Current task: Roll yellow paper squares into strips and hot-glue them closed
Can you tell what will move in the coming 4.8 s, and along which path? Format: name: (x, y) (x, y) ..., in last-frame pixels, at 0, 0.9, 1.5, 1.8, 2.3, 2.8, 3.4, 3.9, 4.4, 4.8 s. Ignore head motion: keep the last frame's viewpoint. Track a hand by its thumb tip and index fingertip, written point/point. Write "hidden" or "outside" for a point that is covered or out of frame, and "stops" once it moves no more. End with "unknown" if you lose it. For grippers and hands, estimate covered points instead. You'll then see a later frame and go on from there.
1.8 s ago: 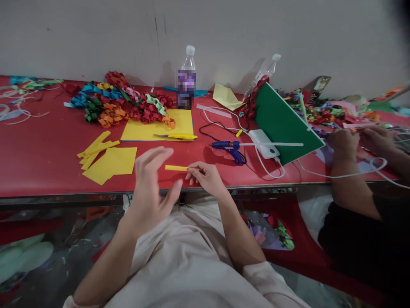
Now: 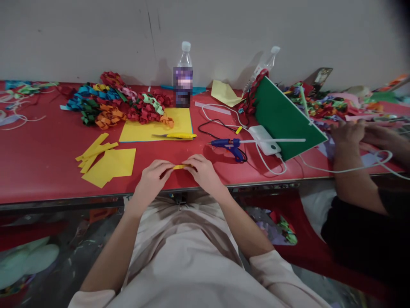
blue hot glue gun: (231, 146) (231, 146) (226, 147) (206, 162) (197, 165) (203, 158) (208, 153) (228, 153) stops
right hand: (186, 166)/(181, 165) (236, 158)/(242, 148) (223, 159)/(227, 165) (207, 170)/(213, 174) (198, 174)/(205, 176) (204, 167)/(208, 170) (209, 161)/(213, 165) (232, 166)/(238, 159) (189, 159)/(188, 159) (192, 160)/(189, 160)

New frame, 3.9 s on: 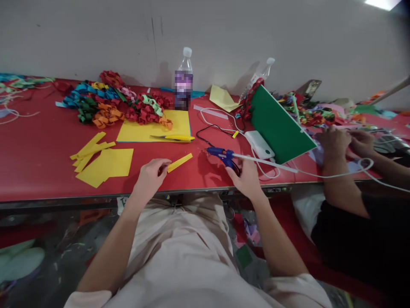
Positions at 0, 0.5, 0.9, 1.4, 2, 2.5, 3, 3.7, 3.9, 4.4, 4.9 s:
rolled yellow paper strip: (177, 163) (176, 167) (175, 166) (178, 168) (179, 171) (179, 172) (175, 165) (166, 164) (169, 165) (169, 166) (154, 169)
left hand: (166, 168)/(170, 164) (165, 168)/(171, 164) (165, 167)/(169, 165) (169, 179)/(175, 171) (173, 185)/(174, 172) (173, 171)/(173, 171) (167, 159)/(168, 161) (160, 161)/(157, 156) (164, 160)/(162, 157) (161, 165)/(162, 163) (140, 171)/(145, 170)
right hand: (228, 169)/(233, 163) (187, 161)/(186, 161) (189, 162)/(186, 162) (193, 172)/(185, 166) (195, 184)/(186, 171) (187, 172)/(185, 171) (186, 168)/(182, 170) (175, 163)/(174, 163) (178, 164)/(176, 168) (181, 163)/(175, 159) (167, 167)/(162, 168)

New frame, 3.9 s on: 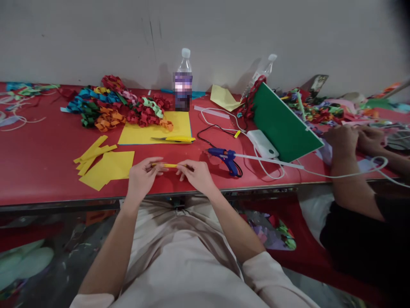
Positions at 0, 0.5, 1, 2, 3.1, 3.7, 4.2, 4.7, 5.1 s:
rolled yellow paper strip: (170, 166) (170, 167) (157, 169) (100, 155) stops
yellow paper square: (118, 165) (118, 165) (118, 165) (145, 177) (171, 162) (172, 170) (173, 172) stops
yellow paper square: (97, 176) (97, 176) (97, 176) (132, 192) (123, 178) stops
yellow paper square: hidden hidden hidden (143, 174) hidden (156, 163) stops
left hand: (164, 162)/(163, 159) (162, 166)/(163, 165) (141, 173)/(146, 172) (136, 189)/(134, 165) unknown
right hand: (179, 166)/(177, 169) (181, 164)/(176, 160) (168, 168)/(163, 170) (161, 183)/(158, 183) (181, 157)/(180, 158) (187, 160)/(177, 159) (177, 165)/(174, 160) stops

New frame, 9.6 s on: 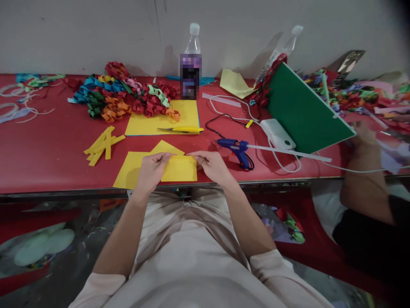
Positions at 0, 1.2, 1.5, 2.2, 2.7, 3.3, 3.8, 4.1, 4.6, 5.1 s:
yellow paper square: (180, 169) (184, 159) (183, 159) (184, 160) (185, 165) (184, 167) stops
left hand: (172, 154)/(175, 158) (183, 160)/(178, 153) (183, 159)/(179, 159) (185, 162)/(181, 155) (181, 163)/(181, 164) (175, 165)/(178, 166) (182, 167)/(179, 163) (182, 167)/(181, 165) (178, 164)/(181, 163) (183, 164)/(182, 163)
right hand: (193, 156)/(186, 158) (189, 162)/(191, 156) (188, 162)/(189, 157) (190, 163)/(185, 157) (191, 163)/(184, 165) (192, 166)/(182, 164) (192, 170)/(186, 164) (193, 165)/(187, 169) (193, 167)/(184, 165) (191, 164)/(185, 162)

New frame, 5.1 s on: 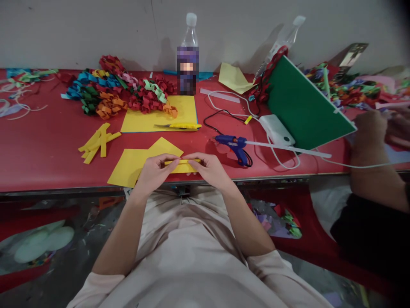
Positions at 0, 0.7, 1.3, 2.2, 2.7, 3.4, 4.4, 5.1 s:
left hand: (180, 161)/(179, 160) (182, 163)/(180, 165) (182, 173)/(183, 168) (184, 162)/(184, 157) (183, 160)/(182, 157) (186, 168)/(186, 166) (184, 158)/(183, 158) (188, 165)/(185, 166)

